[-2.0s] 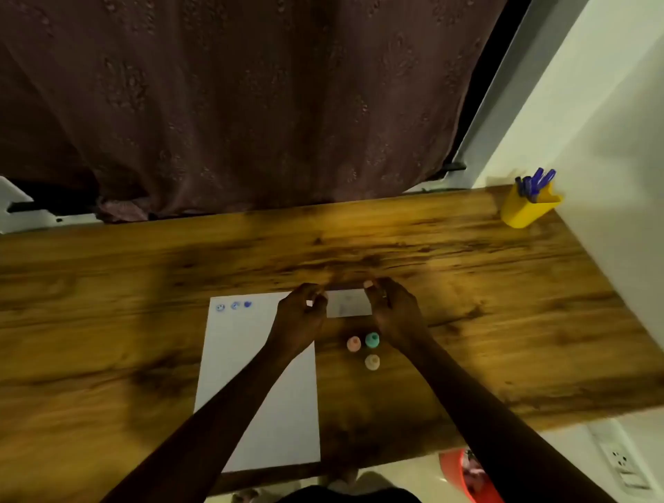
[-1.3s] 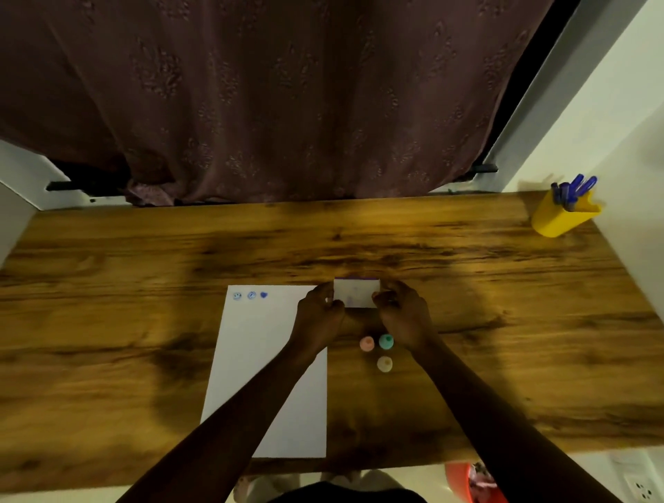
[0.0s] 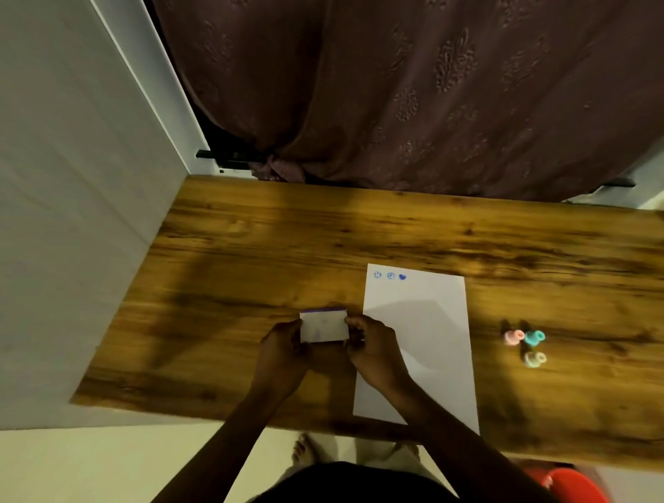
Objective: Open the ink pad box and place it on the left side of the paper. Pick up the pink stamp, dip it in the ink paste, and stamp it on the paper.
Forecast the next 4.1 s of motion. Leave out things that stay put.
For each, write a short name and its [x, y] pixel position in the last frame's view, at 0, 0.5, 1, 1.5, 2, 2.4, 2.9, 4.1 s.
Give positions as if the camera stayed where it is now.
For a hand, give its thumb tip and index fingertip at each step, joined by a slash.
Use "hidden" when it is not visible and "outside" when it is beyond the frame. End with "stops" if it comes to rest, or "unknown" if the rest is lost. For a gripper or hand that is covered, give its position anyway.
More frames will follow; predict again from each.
ink pad box with white lid: [324, 325] [329, 325] [330, 322] [325, 315] stops
small pink stamp: [514, 337] [514, 337] [514, 337] [514, 337] [514, 337] [514, 337] [516, 336] [429, 309]
left hand: [309, 345]/[314, 322] [319, 340]/[325, 313] [320, 321]/[328, 307] [318, 286]/[324, 282] [316, 293]/[317, 275] [366, 296]/[367, 283] [455, 307]/[454, 294] [428, 314]/[429, 303]
right hand: [346, 339]/[346, 318] [342, 340]/[347, 312] [338, 329]/[348, 313] [347, 330]/[349, 324] [346, 330]/[348, 327] [417, 318]/[422, 302] [523, 336]/[517, 311] [440, 301]/[433, 306]

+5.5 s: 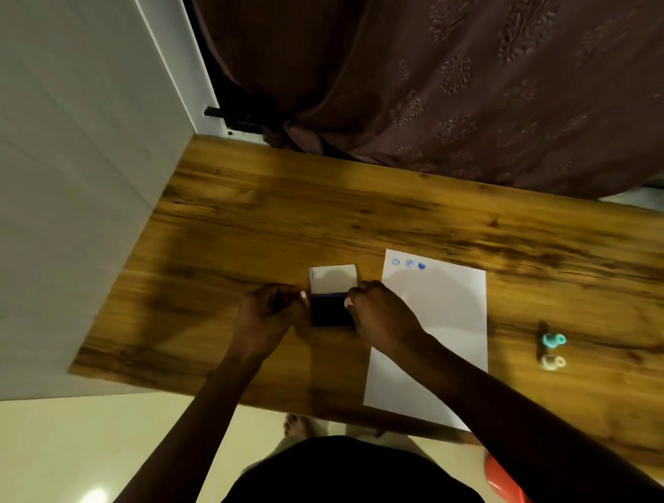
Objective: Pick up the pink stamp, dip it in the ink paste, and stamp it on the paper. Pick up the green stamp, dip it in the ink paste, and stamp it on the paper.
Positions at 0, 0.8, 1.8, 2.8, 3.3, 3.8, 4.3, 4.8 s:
small pink stamp: [349, 302] [397, 271] [439, 266] [488, 288] [481, 333] [495, 365] [530, 394] [531, 394]
left hand: [302, 302]/[305, 294] [343, 297]/[344, 288] [372, 301]/[371, 296] [425, 318]/[431, 309] [460, 334]/[472, 322] [487, 373]/[493, 355] [483, 368]/[488, 352] [488, 360]/[495, 348]
right hand: [352, 315]/[349, 298] [396, 274]/[398, 276] [440, 268]/[442, 262] [489, 291]/[486, 285] [483, 339]/[478, 327] [500, 362]/[493, 368] [526, 396]/[526, 389] [567, 346]/[575, 342]

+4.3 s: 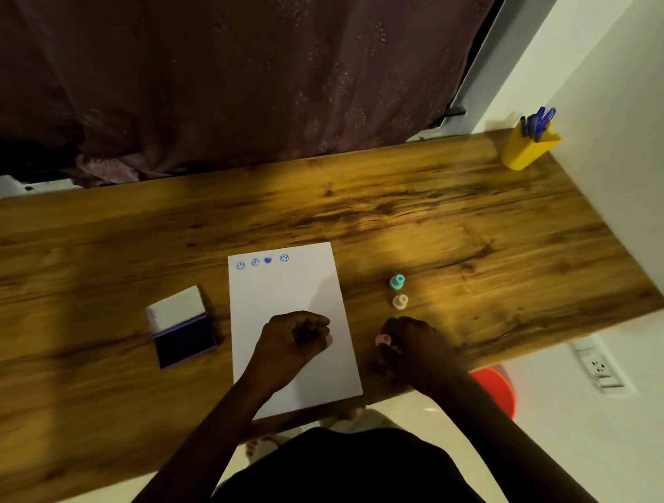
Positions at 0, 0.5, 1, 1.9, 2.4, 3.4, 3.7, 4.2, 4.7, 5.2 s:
small green stamp: [396, 281] [398, 281] [381, 269] [236, 310] [167, 348] [168, 349] [198, 296] [302, 251] [298, 250] [296, 253]
left hand: [331, 337]/[330, 320] [334, 327]/[333, 314] [326, 315]/[326, 302] [193, 339]/[184, 318] [88, 384]/[90, 376] [109, 362]/[114, 352] [152, 351]/[151, 335] [217, 330]/[211, 318] [220, 328]/[215, 318] [226, 322]/[219, 311]
right hand: [380, 343]/[380, 337] [397, 285]/[404, 278] [379, 263]/[389, 272] [227, 319]/[229, 302] [155, 353]/[159, 337] [165, 355]/[161, 334] [191, 300]/[195, 296] [297, 252]/[304, 253] [293, 251]/[300, 246] [291, 257]/[294, 245]

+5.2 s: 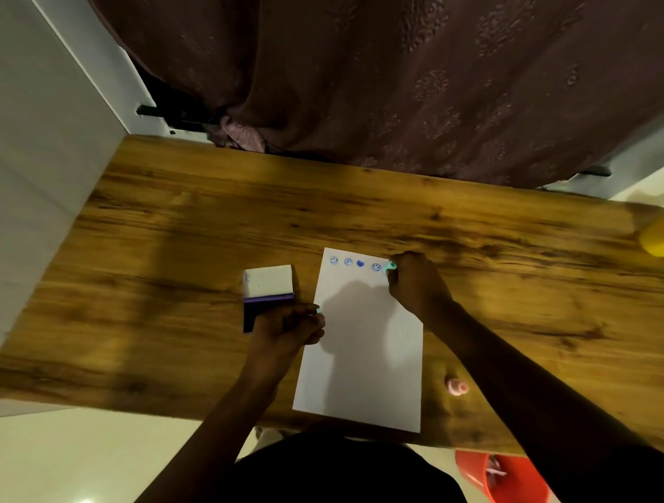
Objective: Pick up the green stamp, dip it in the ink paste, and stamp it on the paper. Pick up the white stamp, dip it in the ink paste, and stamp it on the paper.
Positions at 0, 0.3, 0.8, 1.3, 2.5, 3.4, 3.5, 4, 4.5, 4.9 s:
small green stamp: [390, 267] [390, 265] [432, 242] [429, 341] [487, 393] stops
small white stamp: [485, 354] [485, 354] [485, 354] [485, 354] [485, 354] [486, 349] [487, 336] [386, 325] [310, 314] [283, 319]
left hand: [321, 314]/[322, 302] [320, 311]/[323, 299] [339, 320]/[340, 307] [406, 338]/[416, 322] [436, 371]/[439, 356] [437, 365]/[445, 349] [434, 356]/[440, 336] [377, 330]/[381, 310] [260, 327]/[260, 308] [201, 338]/[206, 331]
right hand: [386, 269]/[390, 258] [386, 271]/[394, 263] [429, 243]/[429, 238] [431, 347]/[427, 332] [486, 397]/[490, 388] [482, 350]/[489, 349] [483, 337]/[492, 346] [394, 320]/[388, 323] [306, 321]/[302, 305] [279, 321]/[284, 310]

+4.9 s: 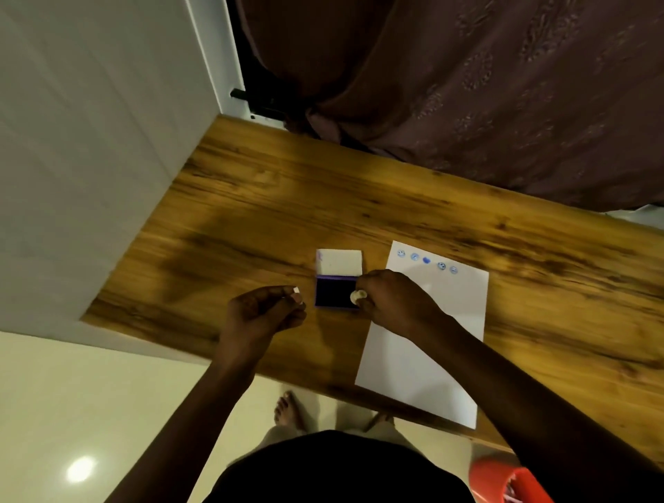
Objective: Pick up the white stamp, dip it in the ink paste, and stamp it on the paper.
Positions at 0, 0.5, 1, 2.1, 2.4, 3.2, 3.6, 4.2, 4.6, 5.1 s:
small white stamp: [358, 298] [352, 298] [353, 295] [473, 270] [472, 270] [550, 263] [515, 344] [510, 375] [534, 424] [536, 420]
left hand: [295, 299]/[298, 294] [286, 297]/[289, 293] [315, 288]/[319, 281] [396, 303]/[406, 294] [399, 303]/[406, 293] [432, 314]/[432, 301] [482, 334]/[495, 325] [488, 370]/[507, 360] [483, 378]/[490, 369] [486, 368]/[486, 358]
right hand: [356, 298]/[359, 289] [353, 303]/[353, 293] [358, 302]/[358, 290] [472, 272]/[476, 266] [468, 273]/[473, 267] [548, 264]/[542, 262] [515, 349]/[513, 337] [515, 375]/[505, 379] [537, 425]/[535, 433] [537, 418]/[536, 415]

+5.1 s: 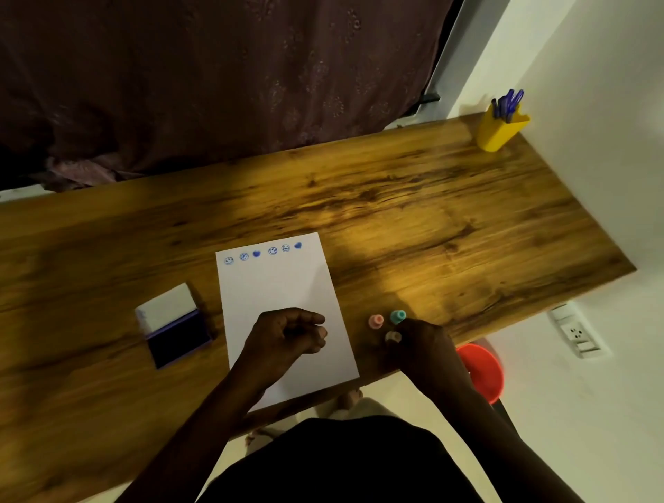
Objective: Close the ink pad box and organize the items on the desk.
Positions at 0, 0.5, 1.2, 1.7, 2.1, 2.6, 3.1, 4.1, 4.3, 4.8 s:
ink pad box with white lid: [173, 325] [173, 325] [173, 325] [174, 324] [177, 324] [178, 324] [180, 323] [188, 342] [188, 339] [191, 332]
small white stamp: [393, 338] hidden hidden hidden hidden hidden hidden [381, 344] stops
left hand: [325, 329]/[325, 319] [288, 319]/[288, 309] [128, 353]/[130, 338] [134, 347]/[140, 338] [132, 347]/[145, 335] [132, 346]/[142, 331] [134, 344]/[145, 330] [146, 359]/[156, 348] [152, 362]/[155, 339] [146, 357]/[150, 326]
right hand: [392, 337]/[394, 333] [364, 305]/[363, 307] [207, 301]/[208, 303] [194, 304]/[193, 298] [197, 301]/[195, 295] [201, 305]/[199, 303] [202, 305]/[195, 298] [200, 328]/[197, 314] [202, 336]/[196, 312] [207, 326]/[199, 305]

